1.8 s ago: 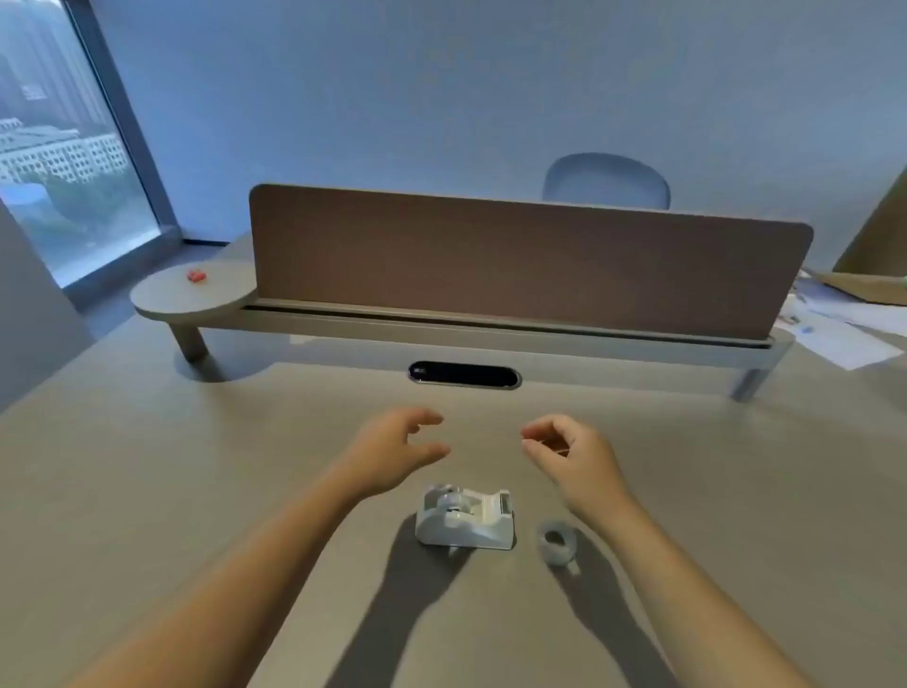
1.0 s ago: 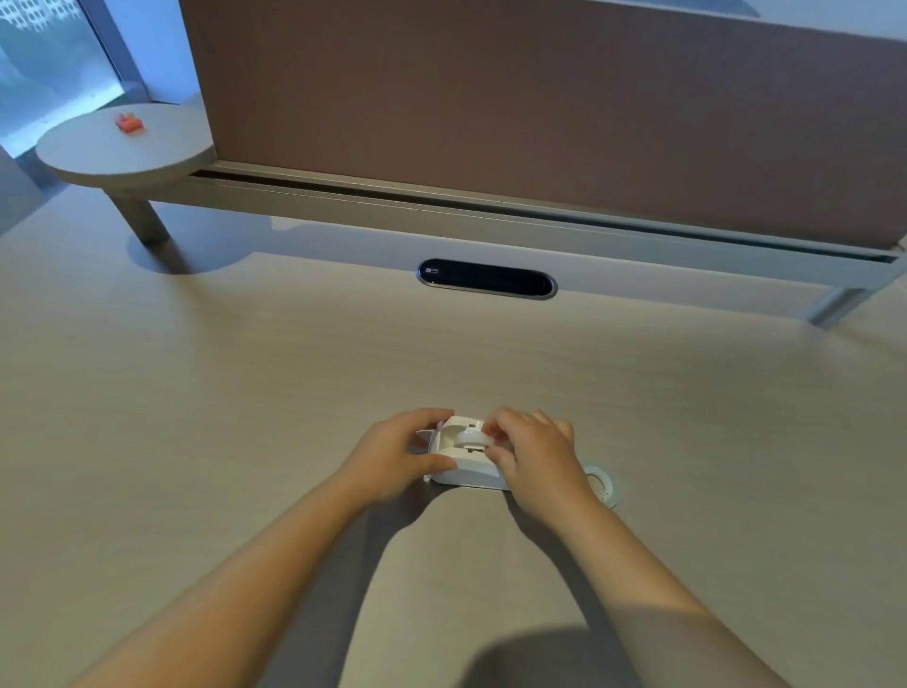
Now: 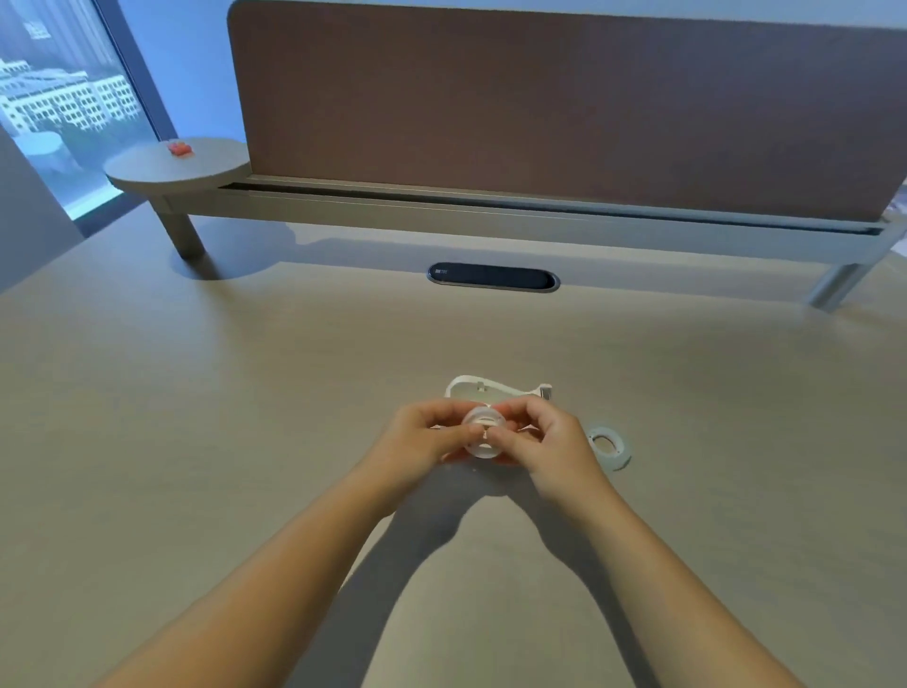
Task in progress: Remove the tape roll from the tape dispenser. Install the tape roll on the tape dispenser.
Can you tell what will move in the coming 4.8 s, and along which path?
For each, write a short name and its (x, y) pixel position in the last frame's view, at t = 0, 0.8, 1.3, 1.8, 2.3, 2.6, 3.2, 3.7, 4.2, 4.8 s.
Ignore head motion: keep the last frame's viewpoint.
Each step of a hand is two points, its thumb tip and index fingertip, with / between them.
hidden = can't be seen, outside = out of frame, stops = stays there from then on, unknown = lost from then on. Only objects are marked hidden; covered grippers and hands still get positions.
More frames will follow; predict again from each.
thin white tape roll: (485, 431) (578, 533) stops
translucent tape roll: (608, 448) (608, 448) (608, 448) (615, 448) (572, 456) (528, 473) (530, 484) (534, 483) (550, 497) (544, 505)
small white plastic spindle: (485, 433) (496, 507) (608, 503) (682, 492) (635, 497) (561, 490) (543, 485) (544, 481) (551, 500) (545, 509)
left hand: (489, 424)/(506, 414) (500, 488)/(504, 489) (599, 477)/(600, 487) (609, 444)/(598, 428) (558, 430)/(573, 453) (511, 450)/(540, 456) (513, 452)/(541, 475) (511, 451)/(538, 471) (524, 457)/(560, 472) (545, 481)/(556, 484)
right hand: (478, 423)/(483, 417) (577, 501)/(575, 505) (592, 499)/(594, 487) (665, 484)/(670, 474) (621, 483)/(628, 457) (547, 480)/(551, 458) (539, 486)/(535, 458) (537, 483)/(539, 456) (558, 460)/(558, 492) (551, 470)/(563, 500)

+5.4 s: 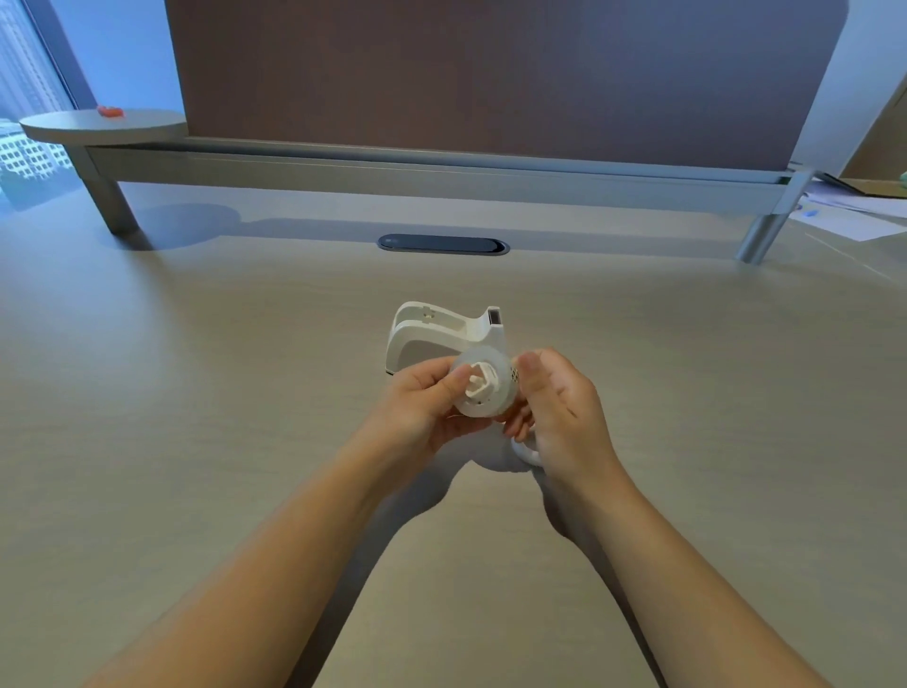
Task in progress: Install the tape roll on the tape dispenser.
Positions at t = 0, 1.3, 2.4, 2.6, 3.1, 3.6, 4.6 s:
translucent tape roll: (483, 382) (417, 293) (429, 319) (433, 318) (436, 314) (430, 317) (425, 316)
small white plastic spindle: (480, 382) (418, 294) (428, 323) stops
left hand: (480, 364)/(506, 370) (404, 281)/(403, 268) (421, 287)/(431, 287) (421, 294)/(436, 299) (426, 292)/(436, 297) (411, 304)/(415, 290) (424, 329)/(419, 301)
right hand: (517, 354)/(502, 379) (478, 314)/(484, 281) (436, 338)/(447, 305) (436, 338)/(447, 306) (434, 313)/(448, 292) (436, 298)/(431, 296) (419, 286)/(443, 290)

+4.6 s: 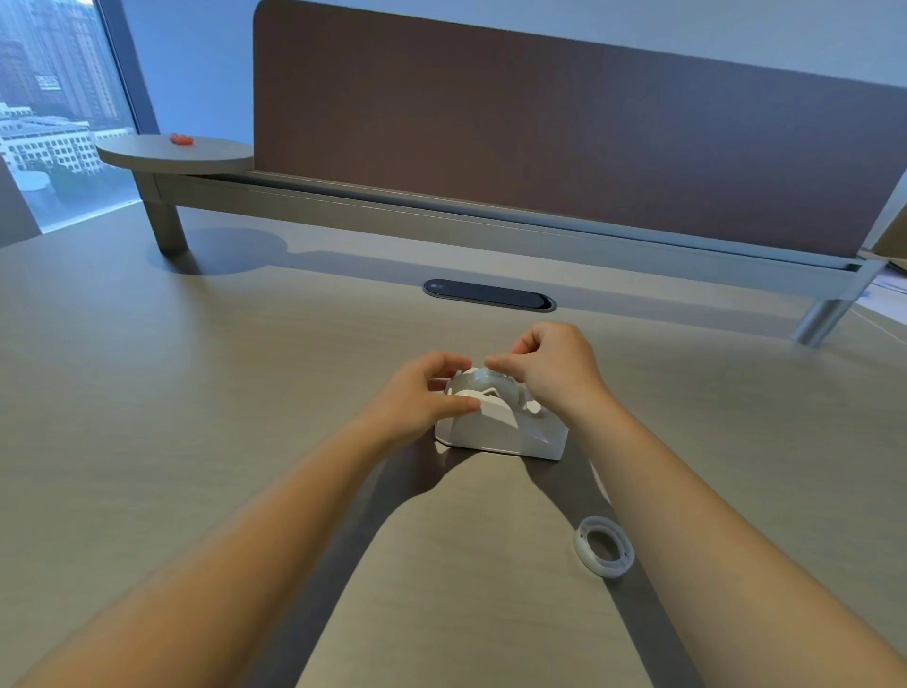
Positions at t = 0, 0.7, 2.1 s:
right hand: (481, 353)/(509, 362) (513, 352)/(515, 389) (557, 380)/(577, 381)

